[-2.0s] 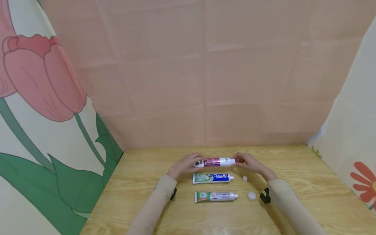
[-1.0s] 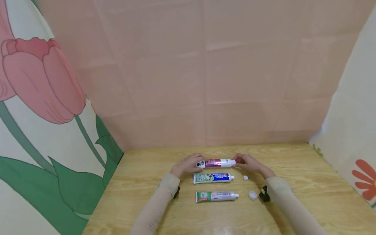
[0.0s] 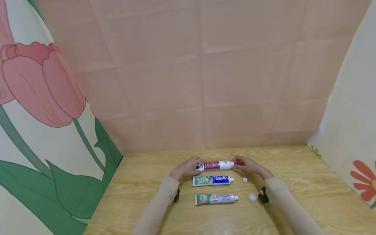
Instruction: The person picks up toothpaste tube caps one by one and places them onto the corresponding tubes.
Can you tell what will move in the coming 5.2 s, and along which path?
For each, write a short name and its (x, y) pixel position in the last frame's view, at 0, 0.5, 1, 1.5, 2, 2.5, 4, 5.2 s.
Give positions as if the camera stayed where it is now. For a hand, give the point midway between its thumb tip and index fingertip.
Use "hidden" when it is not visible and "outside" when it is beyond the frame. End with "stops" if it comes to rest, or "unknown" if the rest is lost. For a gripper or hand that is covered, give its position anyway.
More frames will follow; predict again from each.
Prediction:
left hand: (211, 167) (210, 167) (210, 168) (211, 170) (214, 175) (217, 180) (219, 183) (219, 183)
right hand: (240, 166) (243, 166) (246, 169) (250, 170) (253, 172) (253, 176) (252, 180) (252, 180)

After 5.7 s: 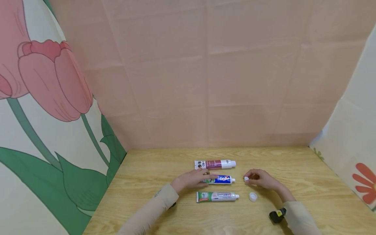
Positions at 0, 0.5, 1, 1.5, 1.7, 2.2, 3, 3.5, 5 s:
blue and green toothpaste tube: (214, 180) (214, 179) (215, 179) (215, 177) (214, 176) (215, 173) (217, 171) stops
small white toothpaste cap: (246, 179) (245, 179) (244, 178) (244, 176) (244, 174) (246, 170) (243, 167) (243, 165) (238, 168)
left hand: (220, 182) (220, 181) (220, 181) (220, 179) (219, 178) (218, 175) stops
right hand: (253, 180) (252, 179) (251, 179) (251, 178) (251, 176) (252, 171) (250, 168) (251, 165) (245, 168)

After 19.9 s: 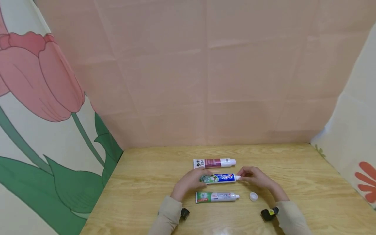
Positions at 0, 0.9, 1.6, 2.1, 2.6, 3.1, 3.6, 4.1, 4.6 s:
left hand: (217, 180) (218, 181) (219, 180) (221, 182) (223, 189) (224, 194) (223, 197) stops
right hand: (246, 178) (246, 178) (248, 178) (251, 178) (253, 181) (256, 184) (258, 188) (259, 196) (260, 198)

